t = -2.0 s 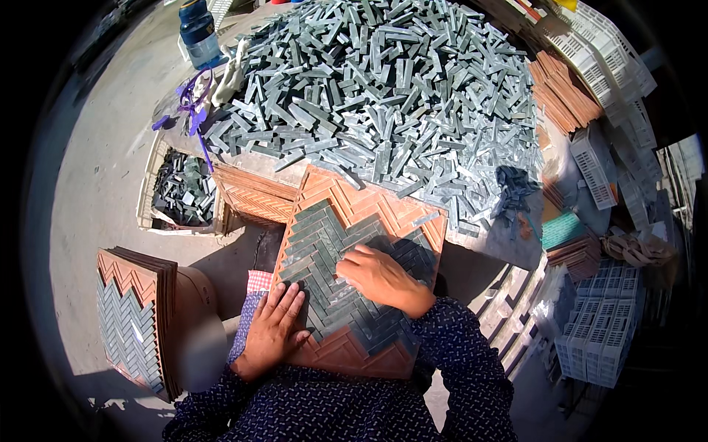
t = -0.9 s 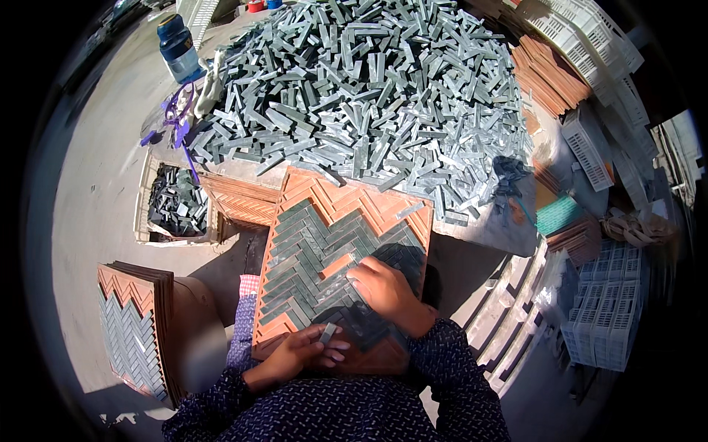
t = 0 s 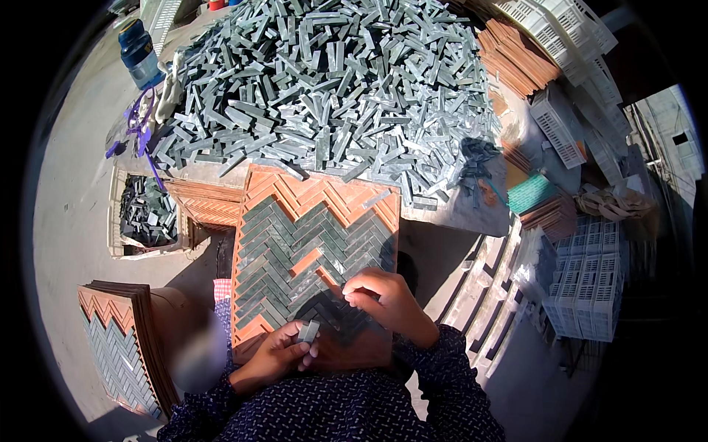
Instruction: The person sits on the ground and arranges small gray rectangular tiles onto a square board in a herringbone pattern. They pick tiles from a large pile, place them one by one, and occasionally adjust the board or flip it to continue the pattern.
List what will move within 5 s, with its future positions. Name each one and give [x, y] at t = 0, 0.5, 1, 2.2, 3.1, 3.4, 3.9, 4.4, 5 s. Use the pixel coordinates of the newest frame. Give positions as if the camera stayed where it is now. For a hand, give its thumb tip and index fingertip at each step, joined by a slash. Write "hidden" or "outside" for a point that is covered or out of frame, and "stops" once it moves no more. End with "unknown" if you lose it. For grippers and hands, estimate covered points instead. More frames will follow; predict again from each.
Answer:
small bunch of gray tiles: [309, 331] [323, 355] [321, 349] [268, 350] [266, 352] [257, 354] [253, 344] [165, 278] hidden
left hand: [309, 346]/[317, 335] [323, 370]/[336, 361] [333, 363]/[341, 352] [270, 342]/[281, 340] [262, 341]/[273, 322] [256, 343]/[267, 332] [244, 333]/[256, 314] [150, 259]/[160, 255] [115, 231]/[128, 223]
right hand: [350, 297]/[349, 292] [376, 300]/[373, 294] [382, 314]/[386, 304] [288, 325]/[282, 313] [265, 303]/[260, 294] [255, 279]/[242, 274] [249, 302]/[246, 290] [361, 294]/[357, 283] [381, 305]/[380, 300]

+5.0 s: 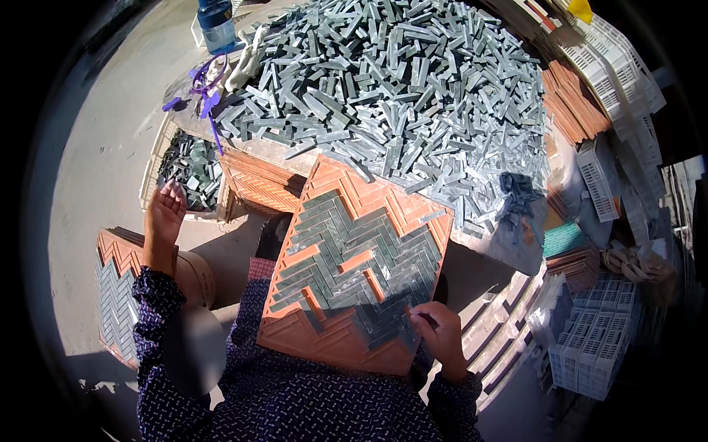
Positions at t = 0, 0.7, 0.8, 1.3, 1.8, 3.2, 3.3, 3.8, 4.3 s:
gray rectangular tile: hidden hidden hidden [337, 334] [299, 324] hidden hidden hidden hidden
left hand: [156, 186]/[171, 181] [194, 237]/[203, 232] [197, 238]/[206, 234] [328, 327]/[339, 322] [298, 305]/[315, 319] [204, 210]/[213, 202] [210, 222]/[217, 215] [231, 232]/[235, 227] [250, 239]/[255, 236]
right hand: [414, 316]/[414, 310] [360, 337]/[374, 331] [354, 336]/[369, 331] [342, 348]/[352, 340] [388, 320]/[395, 314] [417, 197]/[414, 182] [415, 198]/[412, 186] [420, 189]/[423, 179] [390, 153]/[424, 145]

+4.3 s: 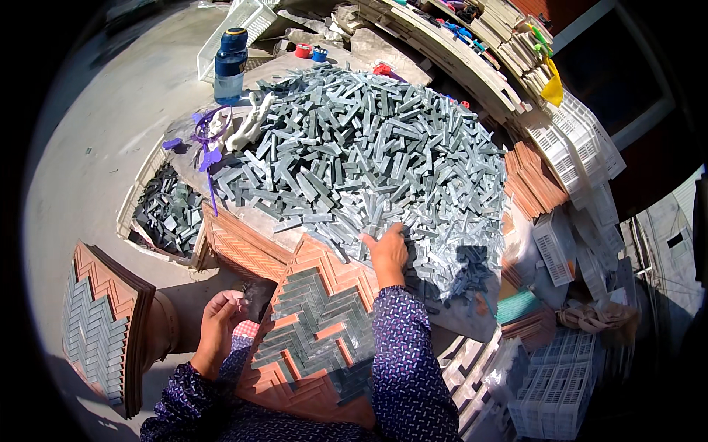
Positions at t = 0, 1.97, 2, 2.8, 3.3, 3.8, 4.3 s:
handful of gray rectangular tiles: hidden [278, 358] [277, 358] [309, 368] [300, 367] stops
left hand: [233, 298]/[238, 296] [281, 360]/[285, 331] [281, 361]/[286, 331] [317, 372]/[314, 356] [313, 369]/[310, 360] [311, 370]/[310, 360] [305, 374]/[312, 359]
right hand: [363, 235]/[394, 230] [344, 350]/[346, 340] [345, 351]/[347, 341] [321, 388]/[330, 373] [384, 383]/[387, 376] [378, 386]/[380, 383] [375, 386]/[378, 383]

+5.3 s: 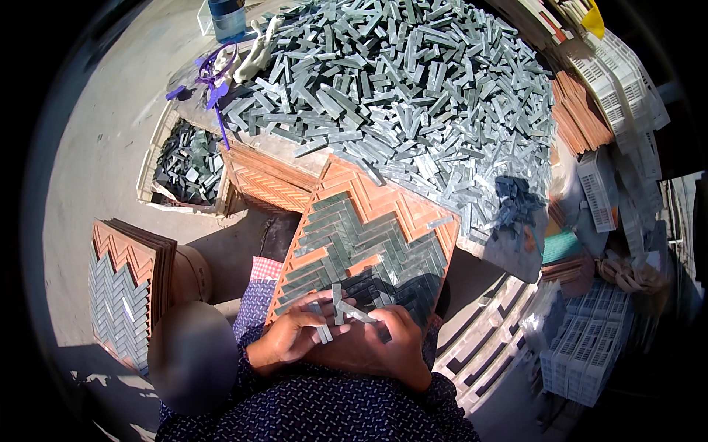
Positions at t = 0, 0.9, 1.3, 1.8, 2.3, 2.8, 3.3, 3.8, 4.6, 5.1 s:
handful of gray rectangular tiles: [330, 314] [341, 311] [329, 315] [326, 323] [324, 316] [264, 291] [277, 295] [301, 314] [255, 281] [247, 280]
left hand: [325, 323]/[340, 292] [327, 306]/[350, 284] [327, 331]/[337, 288] [328, 334]/[338, 305] [324, 329]/[330, 291] [264, 304]/[268, 269] [276, 310]/[280, 271] [297, 323]/[310, 290] [249, 285]/[258, 261] [244, 288]/[250, 261]
right hand: [368, 326]/[373, 313] [343, 342]/[346, 328] [397, 277]/[396, 268] [370, 263]/[378, 250] [331, 324]/[337, 304] [327, 263]/[323, 250] [323, 261]/[320, 248] [317, 286]/[324, 280] [344, 323]/[344, 315] [332, 339]/[330, 320]

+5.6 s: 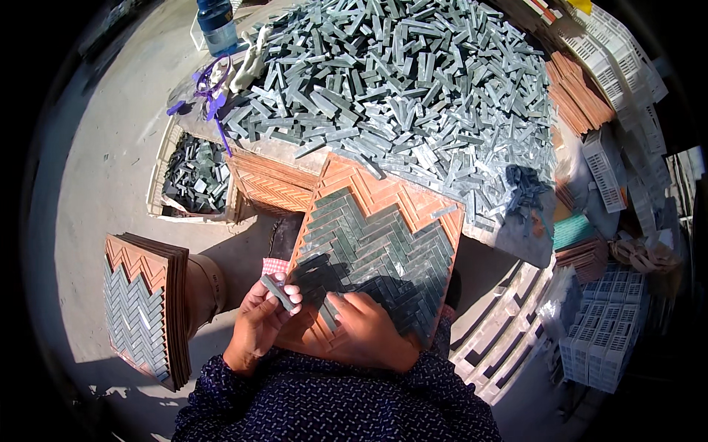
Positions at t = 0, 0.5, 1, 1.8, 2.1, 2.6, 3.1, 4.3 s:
handful of gray rectangular tiles: [278, 293] [314, 313] [383, 319] [419, 289] [403, 276] hidden hidden hidden
left hand: [275, 295]/[283, 276] [313, 320]/[321, 297] [328, 287]/[327, 240] [248, 267]/[245, 257] [266, 285]/[277, 286] [268, 281]/[278, 284] [279, 285]/[290, 288] [298, 209]/[303, 183]
right hand: [337, 321]/[330, 300] [333, 331]/[334, 314] [379, 328]/[384, 323] [417, 302]/[416, 295] [418, 274]/[415, 269] [455, 235]/[456, 223] [449, 213]/[447, 201] [489, 282]/[490, 278]

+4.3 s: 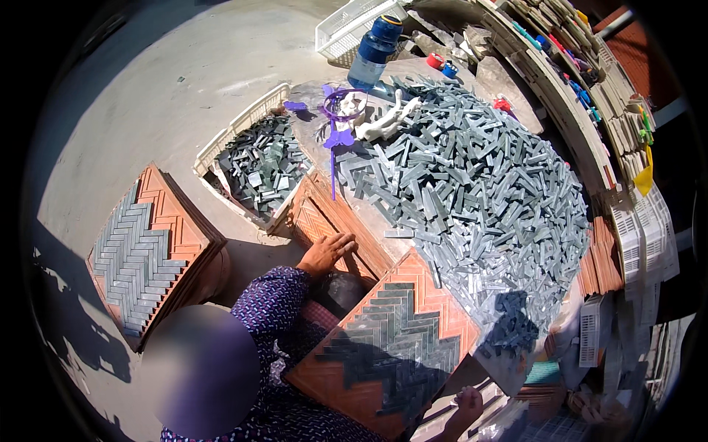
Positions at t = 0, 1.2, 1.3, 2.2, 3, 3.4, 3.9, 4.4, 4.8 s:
empty orange herringbone mold board: [335, 235] [323, 247] [321, 247] [301, 242] [586, 342] [544, 363] [371, 347] [246, 427] [221, 422]
left hand: [337, 260]/[354, 241] [290, 211]/[288, 210] [282, 210]/[279, 210] [159, 80]/[142, 69] [362, 169]/[377, 154] [327, 279]/[333, 245] [248, 240]/[264, 238] [267, 252]/[286, 255] [261, 261]/[276, 267]
right hand: [468, 391]/[468, 388] [446, 267]/[454, 262] [484, 262]/[500, 256] [441, 303]/[431, 290] [531, 346]/[540, 313] [454, 386]/[464, 353] outside/[355, 408] outside outside

